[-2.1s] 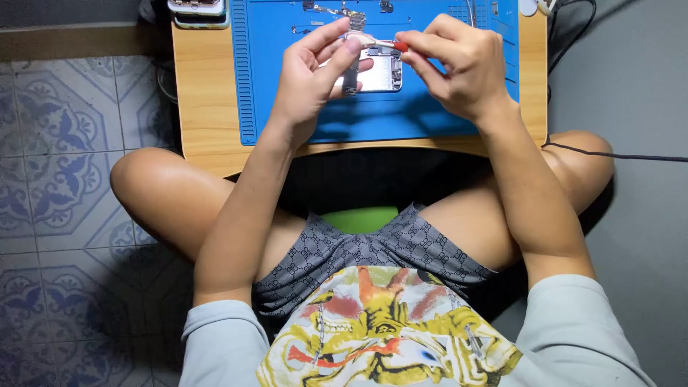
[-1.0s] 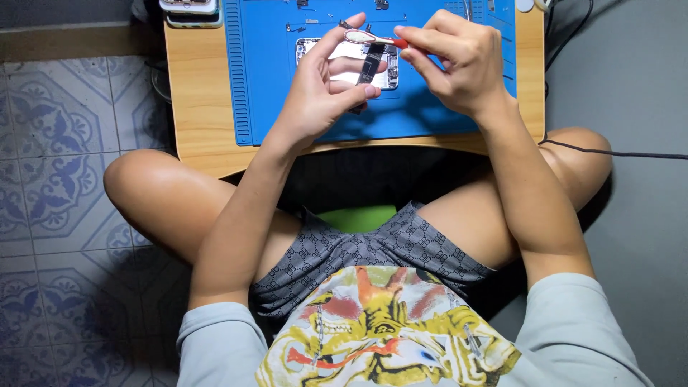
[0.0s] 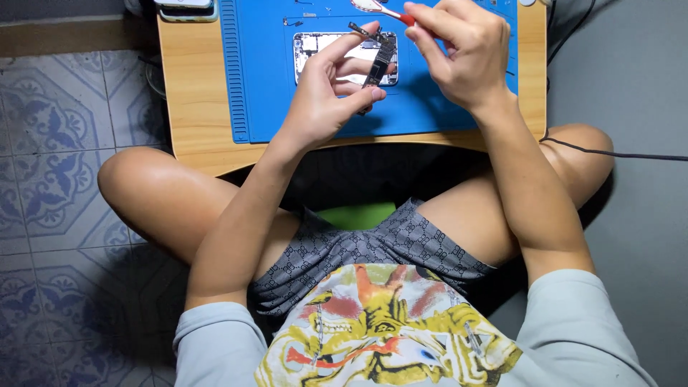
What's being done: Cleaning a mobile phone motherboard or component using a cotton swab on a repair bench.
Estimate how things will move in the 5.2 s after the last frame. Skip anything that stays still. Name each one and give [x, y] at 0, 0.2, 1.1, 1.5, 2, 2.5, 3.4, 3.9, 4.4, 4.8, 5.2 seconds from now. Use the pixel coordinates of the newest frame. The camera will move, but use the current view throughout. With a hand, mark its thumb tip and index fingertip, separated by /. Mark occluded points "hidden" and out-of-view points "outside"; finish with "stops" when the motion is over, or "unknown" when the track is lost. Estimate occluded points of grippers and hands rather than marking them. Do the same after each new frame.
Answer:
red and white toothbrush: [406, 18] [400, 36] [419, 23] [407, 34] [394, 38] [396, 39] [397, 42] [392, 56] [398, 33] [395, 50] [400, 28]
narrow dark phone motherboard: [380, 66] [377, 61] [364, 52] [365, 55] [347, 47] [350, 46] [348, 46] [349, 43] [346, 39] [344, 31] [341, 32]
left hand: [379, 96]/[373, 23] [378, 95]/[370, 19] [371, 82]/[353, 21] [370, 83]/[356, 25] [355, 67]/[339, 15] [358, 66]/[340, 16] [356, 65]/[339, 14] [354, 71]/[340, 14] [355, 60]/[339, 9] [352, 65]/[335, 6] [350, 67]/outside
right hand: [410, 23]/[407, 5] [401, 44]/[397, 26] [417, 33]/[415, 16] [409, 40]/[404, 26] [397, 46]/[392, 32] [402, 46]/[393, 36] [404, 49]/[395, 39] [396, 65]/[386, 52] [401, 43]/[394, 27] [398, 56]/[389, 43] [402, 37]/[395, 23]

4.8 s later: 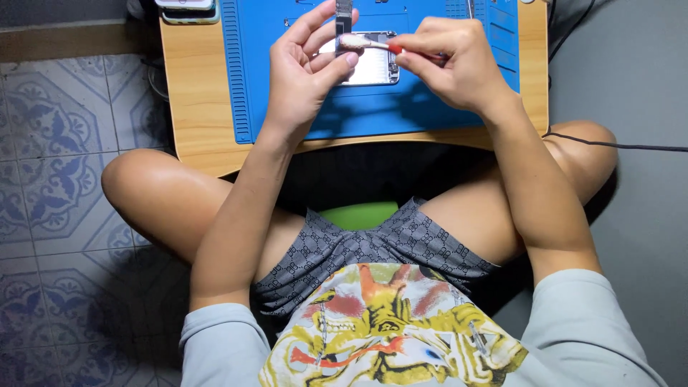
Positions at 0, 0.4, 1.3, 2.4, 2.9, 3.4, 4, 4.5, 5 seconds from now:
red and white toothbrush: [394, 48] [399, 26] [407, 18] [410, 17] [402, 39] [390, 62] [382, 72] [395, 68] [400, 55]
narrow dark phone motherboard: [343, 30] [340, 31] [352, 32] [355, 34] [354, 34] [349, 31] [351, 37] [345, 35] [364, 38]
left hand: [352, 64]/[334, 5] [350, 66]/outside [354, 64]/[336, 2] [356, 72]/[328, 31] [356, 71]/[328, 26] [345, 74]/[335, 28] [349, 49]/[351, 17] [343, 50]/[343, 20] [368, 72]/[350, 16]
right hand: [398, 54]/[389, 41] [402, 36]/[395, 22] [408, 23]/[404, 7] [411, 24]/[405, 8] [406, 47]/[397, 34] [393, 70]/[385, 59] [389, 78]/[382, 68] [403, 69]/[395, 62] [404, 63]/[399, 53]

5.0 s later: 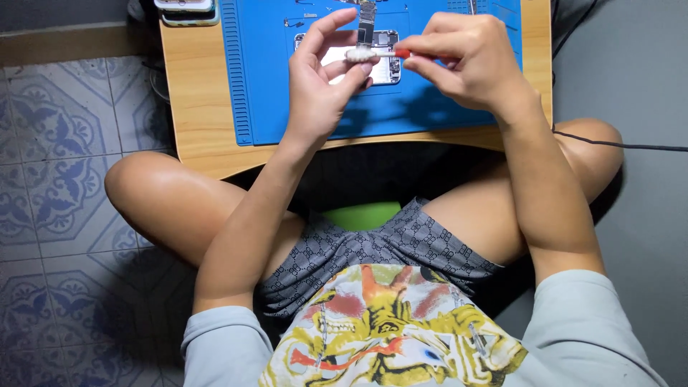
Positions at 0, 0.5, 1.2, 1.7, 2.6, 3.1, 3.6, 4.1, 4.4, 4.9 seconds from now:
red and white toothbrush: [401, 53] [425, 18] [427, 19] [404, 26] [404, 28] [403, 40] [403, 55] [410, 44] [415, 40] [414, 60]
narrow dark phone motherboard: [364, 35] [367, 38] [389, 57] [376, 47] [356, 51] [356, 54] [361, 57] [363, 49] [366, 57] [371, 71]
left hand: [368, 70]/[350, 13] [369, 69]/[336, 20] [385, 79]/[387, 57] [373, 69]/[371, 19] [365, 68]/[360, 21] [365, 69]/[365, 21] [367, 70]/[373, 24] [380, 93]/[365, 10] [375, 102]/[360, 5] [383, 116]/[369, 20]
right hand: [405, 61]/[400, 50] [424, 23]/[422, 6] [403, 48]/[402, 52] [398, 47]/[395, 41] [407, 31]/[409, 26] [409, 45]/[407, 39] [407, 63]/[405, 55] [416, 52]/[413, 42] [420, 45]/[415, 39] [419, 69]/[414, 62]

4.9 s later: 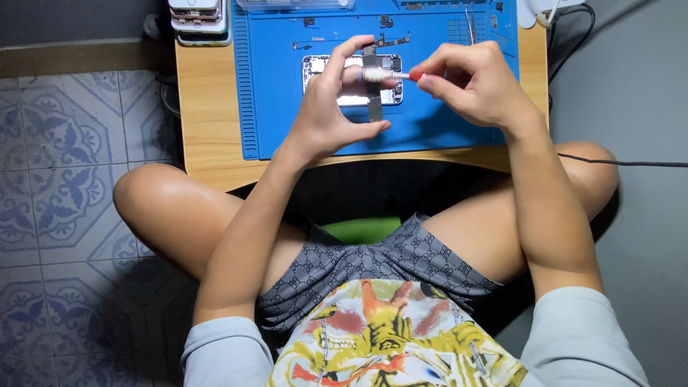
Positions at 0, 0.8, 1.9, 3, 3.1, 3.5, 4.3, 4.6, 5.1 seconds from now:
red and white toothbrush: [415, 75] [413, 75] [403, 48] [402, 53] [392, 50] [406, 35] [389, 62] [396, 51] [398, 48]
narrow dark phone motherboard: [373, 85] [365, 77] [369, 76] [348, 74] [350, 76] [344, 75] [354, 77] [357, 83] [352, 78]
left hand: [384, 128]/[372, 37] [382, 115]/[360, 29] [383, 123]/[363, 30] [360, 73]/[350, 37] [361, 74]/[352, 42] [353, 70]/[344, 38] [362, 77]/[360, 50] [367, 83]/[367, 52] [362, 79]/[363, 49]
right hand: [420, 84]/[415, 77] [418, 80]/[414, 73] [406, 53]/[408, 49] [403, 63]/[403, 54] [395, 54]/[397, 51] [410, 41]/[409, 37] [394, 63]/[393, 58] [400, 58]/[401, 50] [402, 54]/[399, 45]

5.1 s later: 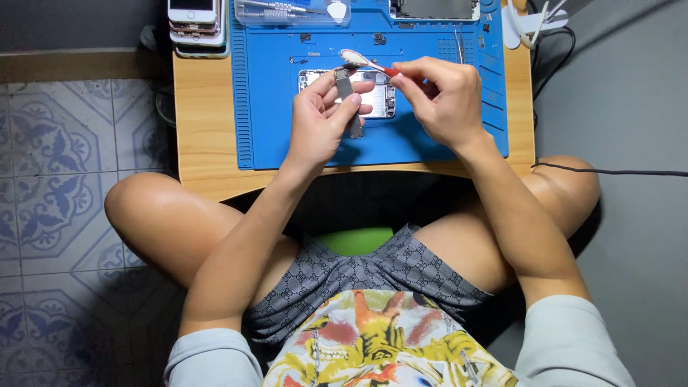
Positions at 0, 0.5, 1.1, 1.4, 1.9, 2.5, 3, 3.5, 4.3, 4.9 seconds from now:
red and white toothbrush: [391, 72] [393, 78] [394, 76] [395, 87] [399, 70] [392, 80] [389, 87] [382, 119] [387, 102] [389, 93]
narrow dark phone motherboard: [348, 99] [348, 101] [350, 100] [353, 104] [350, 93] [349, 93] [346, 96] [331, 86] [337, 88] [338, 91]
left hand: [358, 100]/[358, 72] [358, 102]/[359, 71] [358, 104]/[362, 70] [361, 109]/[367, 76] [357, 98]/[361, 62] [358, 111]/[355, 63] [343, 77]/[359, 65] [324, 68]/[337, 59] [339, 76]/[344, 56] [341, 79]/[346, 60]
right hand: [395, 77]/[392, 69] [399, 82]/[396, 74] [398, 81]/[400, 75] [400, 92]/[400, 84] [401, 75]/[403, 68] [396, 85]/[397, 77] [393, 89]/[394, 82] [391, 117]/[389, 110] [388, 102]/[391, 98] [389, 94]/[394, 86]

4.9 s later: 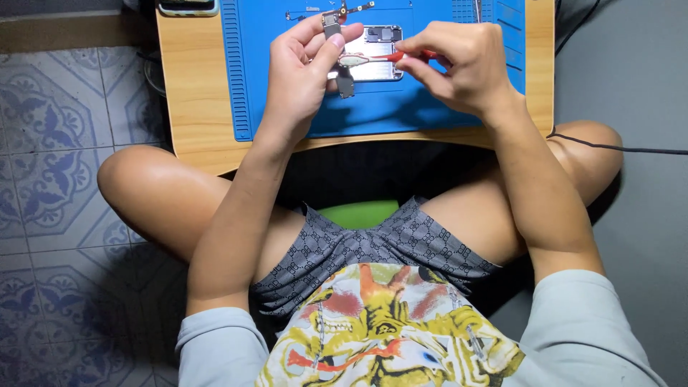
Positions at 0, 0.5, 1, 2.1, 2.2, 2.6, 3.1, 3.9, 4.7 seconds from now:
red and white toothbrush: [396, 57] [391, 71] [395, 56] [398, 32] [394, 56] [405, 29] [397, 36] [398, 43] [404, 33]
narrow dark phone motherboard: [339, 55] [344, 63] [347, 53] [349, 61] stops
left hand: [342, 40]/[348, 19] [332, 36]/[348, 19] [358, 78]/outside [363, 82]/[349, 8] [359, 80]/[350, 11] [361, 80]/[350, 14] [364, 80]/[353, 16] stops
right hand: [396, 58]/[401, 48] [398, 71]/[395, 63] [396, 60]/[395, 53] [401, 37]/[402, 29] [398, 60]/[397, 54] [408, 33]/[409, 23] [403, 40]/[399, 35] [402, 45]/[401, 39] [408, 37]/[406, 30]

